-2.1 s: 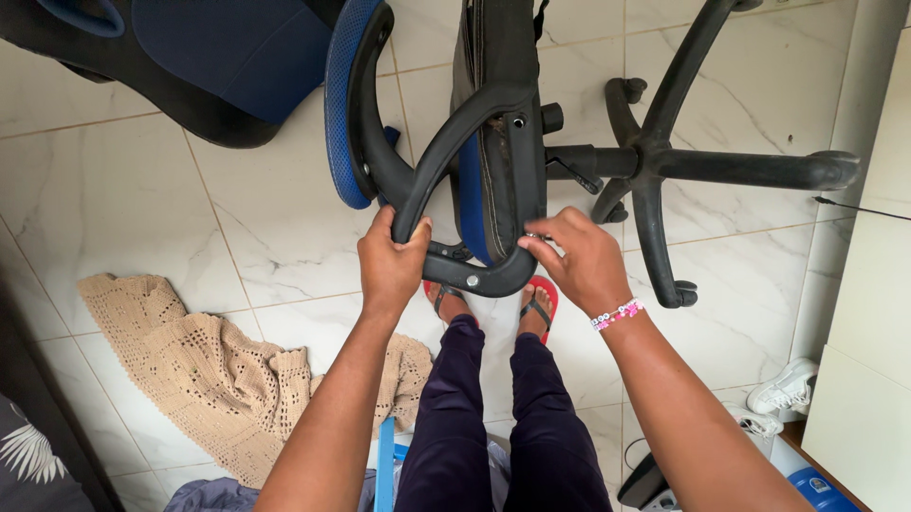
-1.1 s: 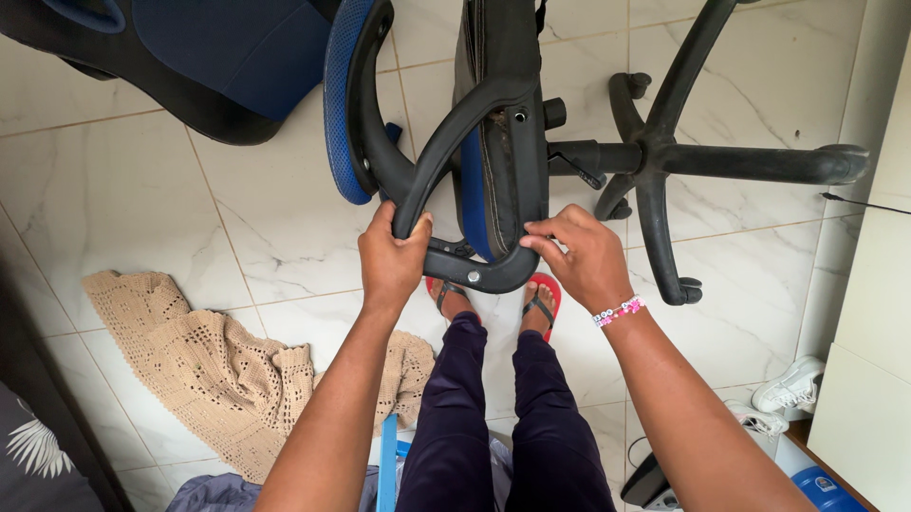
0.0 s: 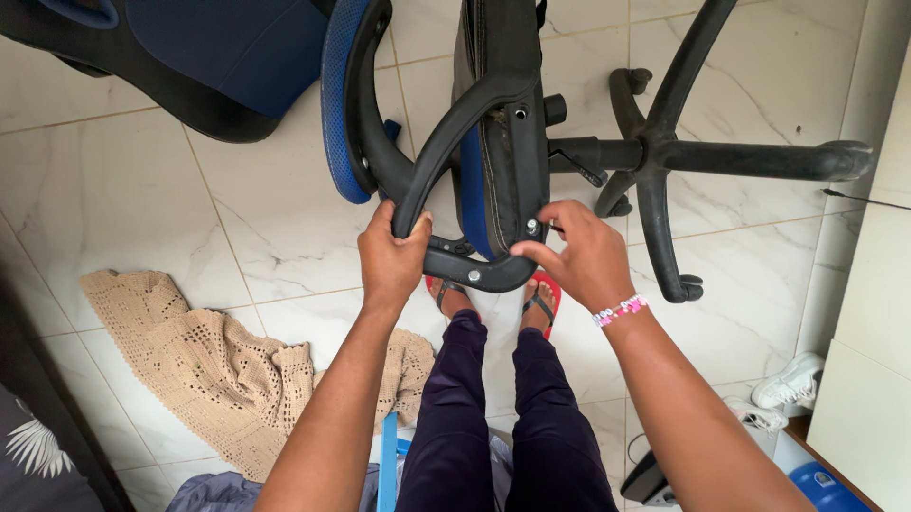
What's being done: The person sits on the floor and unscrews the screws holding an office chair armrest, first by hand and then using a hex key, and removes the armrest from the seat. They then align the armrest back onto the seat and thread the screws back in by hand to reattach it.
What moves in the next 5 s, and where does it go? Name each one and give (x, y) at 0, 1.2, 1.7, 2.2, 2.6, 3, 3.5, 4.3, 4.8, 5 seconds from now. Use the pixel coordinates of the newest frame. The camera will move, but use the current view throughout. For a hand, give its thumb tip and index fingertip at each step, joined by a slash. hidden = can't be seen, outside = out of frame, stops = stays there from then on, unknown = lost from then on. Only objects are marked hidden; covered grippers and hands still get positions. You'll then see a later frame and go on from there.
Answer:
black armrest with blue pad: (421, 178) (424, 179) (425, 188) stops
black hex key: hidden hidden hidden hidden hidden hidden hidden (578, 222) (549, 242) (546, 239)
left hand: (429, 214)/(417, 214) (430, 218)/(415, 222) (432, 223)/(417, 216) (432, 230)/(416, 232) stops
right hand: (512, 249)/(544, 220) (545, 239)/(539, 227) (533, 242)/(543, 238) (518, 244)/(556, 264) (523, 246)/(545, 240) (529, 214)/(559, 234) (522, 235)/(547, 251) (578, 233)/(572, 213) (564, 246)/(557, 244) (567, 248)/(560, 243)

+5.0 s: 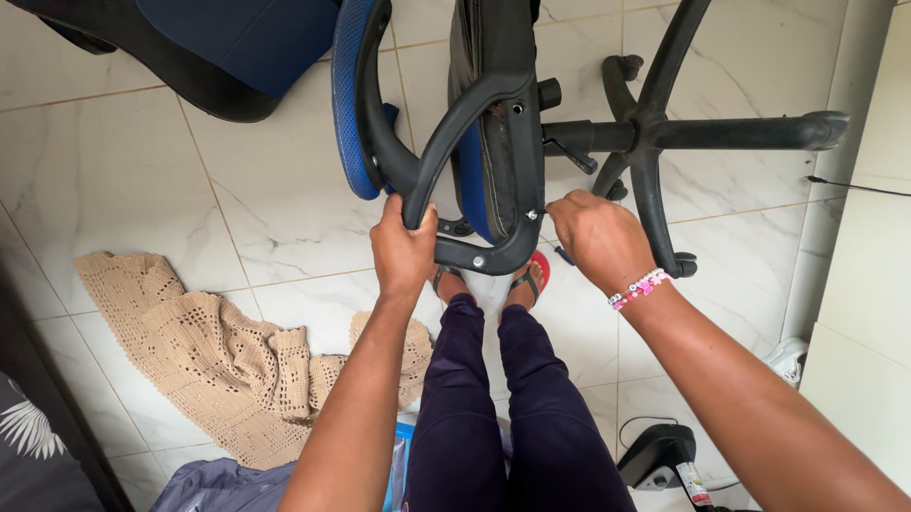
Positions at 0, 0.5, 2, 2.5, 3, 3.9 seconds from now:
right hand: (562, 220)/(556, 216) (544, 244)/(542, 239) (555, 215)/(574, 239) (528, 243)/(557, 229) (531, 236)/(569, 227) (535, 198)/(545, 234)

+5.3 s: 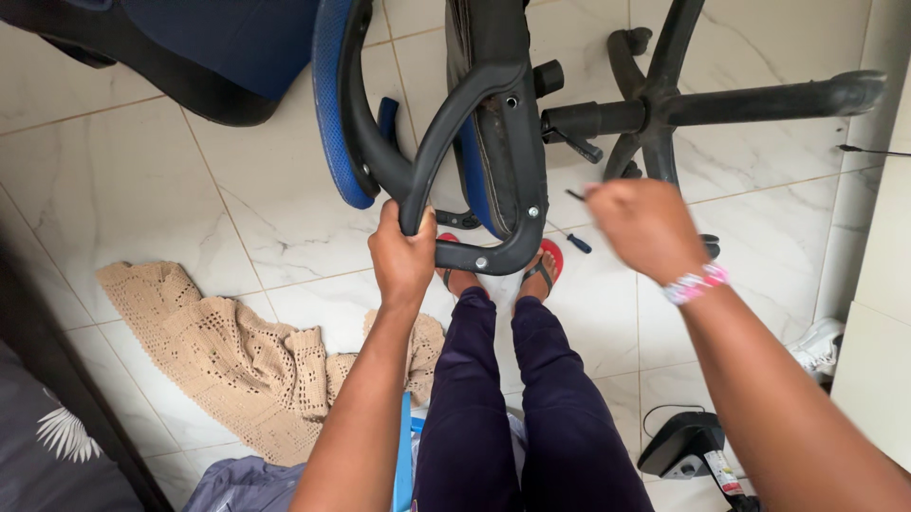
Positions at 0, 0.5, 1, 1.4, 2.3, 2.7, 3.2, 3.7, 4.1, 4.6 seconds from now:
black armrest with blue pad: (423, 169) (393, 168) (337, 172) (384, 173) (426, 182) (431, 187) (437, 196) stops
office chair seat with wheeled base: (514, 129) (514, 129) (514, 129) (514, 129) (509, 108) (507, 87) (502, 79) stops
silver screw: hidden hidden hidden hidden (607, 264) (557, 111) (531, 111) (521, 116) stops
left hand: (430, 209)/(416, 207) (405, 218)/(391, 221) (372, 246)/(360, 243) (398, 236)/(383, 234) (427, 223)/(412, 218) (436, 229)/(420, 228) (439, 233)/(423, 239) (444, 227)/(436, 232) stops
right hand: (594, 193)/(597, 214) (535, 232)/(534, 242) (507, 224)/(513, 224) (534, 226)/(535, 225) (603, 265)/(599, 264) (573, 113)/(569, 100) (543, 115)/(538, 103) (533, 123)/(524, 114) (529, 121)/(527, 111) (526, 125)/(529, 112)

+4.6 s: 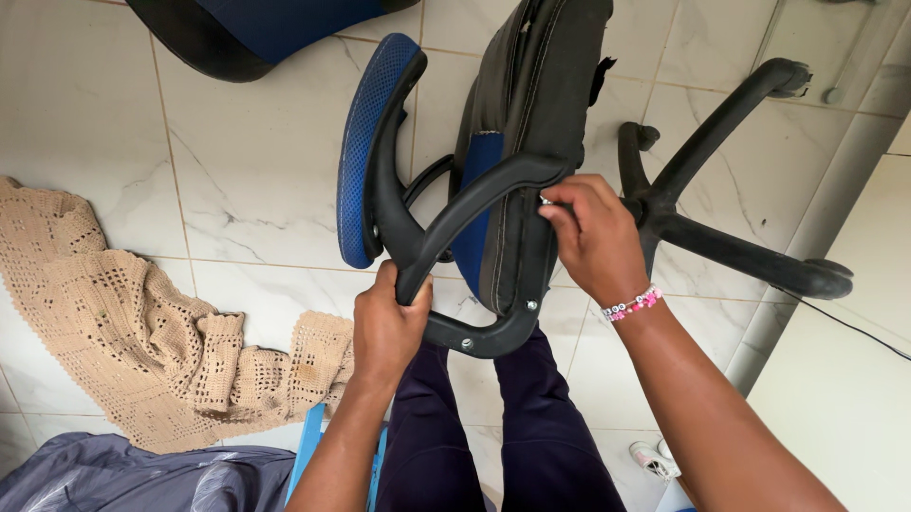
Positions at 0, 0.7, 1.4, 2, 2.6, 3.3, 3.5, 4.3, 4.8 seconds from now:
right hand: (544, 207)/(551, 196) (530, 204)/(557, 203) (542, 201)/(562, 200) (546, 209)/(557, 196) (547, 207)/(570, 193) (540, 193)/(563, 198) (532, 186)/(569, 211) (533, 205)/(573, 230) (542, 196)/(565, 201)

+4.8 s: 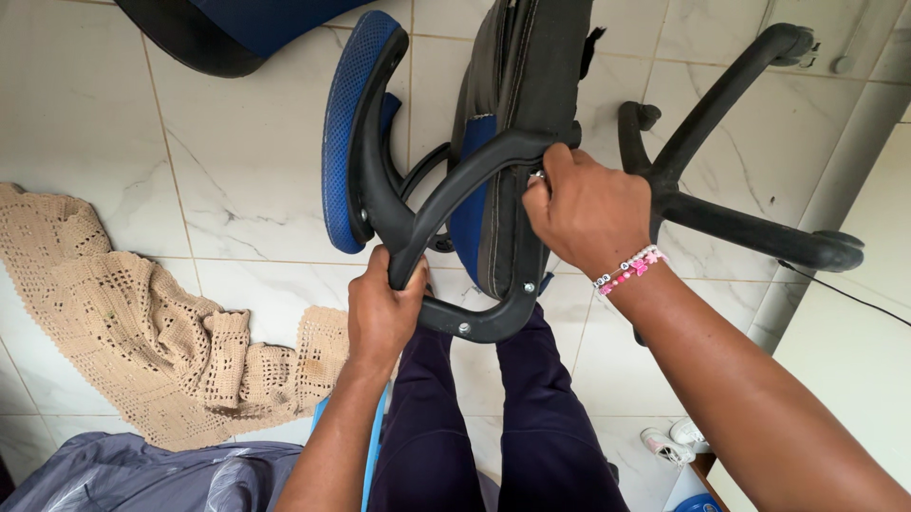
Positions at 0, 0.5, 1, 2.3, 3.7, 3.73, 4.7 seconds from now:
black armrest with blue pad: (423, 225) (424, 223) (426, 220) (413, 220) (411, 204) stops
office chair seat with wheeled base: (525, 128) (525, 128) (525, 128) (528, 133) (522, 187) (521, 188) (519, 195)
black hex key: hidden hidden hidden hidden (584, 208) (578, 217) (536, 258)
left hand: (423, 261)/(409, 261) (424, 260)/(410, 259) (426, 259)/(407, 255) (420, 275)/(388, 262) (360, 241)/(408, 226) (360, 248)/(409, 228) (381, 251)/(411, 207)
right hand: (537, 176)/(561, 181) (531, 169)/(560, 196) (540, 174)/(563, 188) (528, 211)/(565, 217) (583, 223)/(572, 201) (578, 228)/(570, 208) (554, 251)/(548, 251)

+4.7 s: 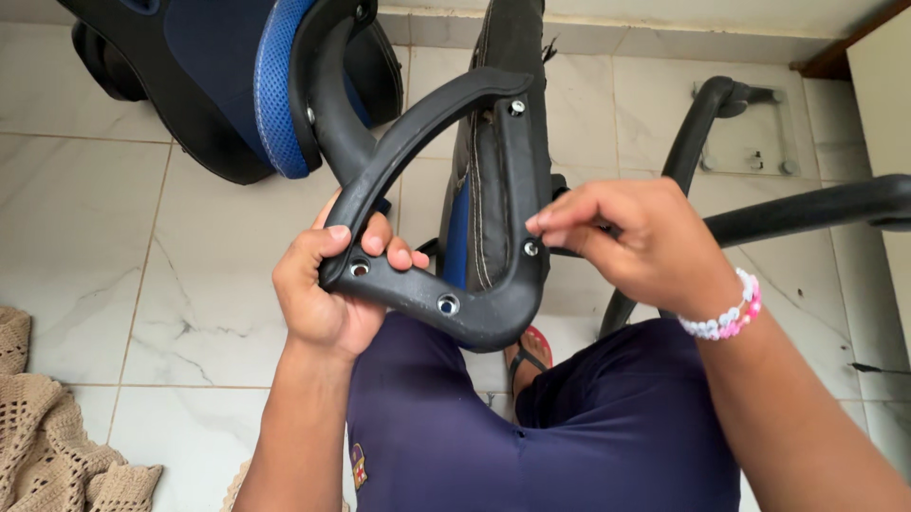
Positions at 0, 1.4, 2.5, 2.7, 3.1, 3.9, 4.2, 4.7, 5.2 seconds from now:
right hand: (558, 230)/(551, 225) (548, 215)/(521, 235) (549, 221)/(580, 243) (541, 232)/(564, 219) (549, 250)/(595, 224) (538, 212)/(593, 241) (553, 272)/(602, 230) (539, 216)/(608, 223) (529, 222)/(607, 263)

